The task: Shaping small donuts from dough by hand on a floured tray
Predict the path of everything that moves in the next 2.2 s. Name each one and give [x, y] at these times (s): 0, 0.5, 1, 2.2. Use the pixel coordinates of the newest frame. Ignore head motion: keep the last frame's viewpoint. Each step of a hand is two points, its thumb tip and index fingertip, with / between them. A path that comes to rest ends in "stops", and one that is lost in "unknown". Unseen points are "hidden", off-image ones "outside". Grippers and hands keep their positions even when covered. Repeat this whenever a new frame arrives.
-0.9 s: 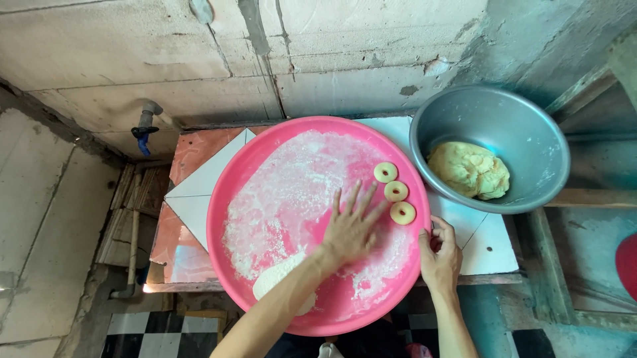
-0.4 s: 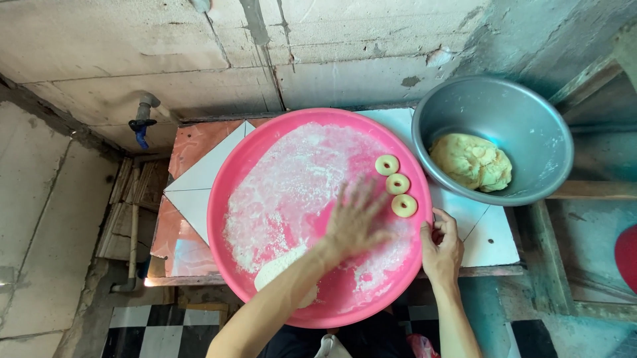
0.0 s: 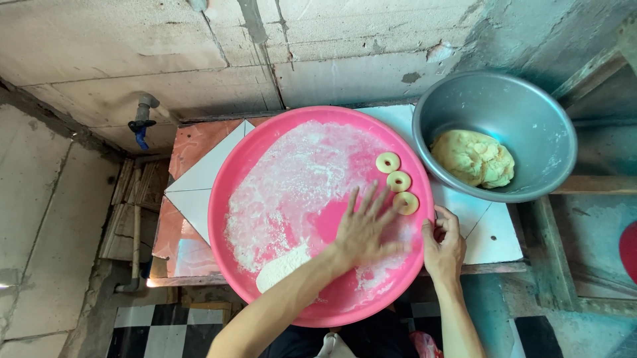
left hand: [408, 249]/[403, 197] [401, 227]/[390, 186] [387, 210]/[374, 177] [355, 216]/[348, 183]

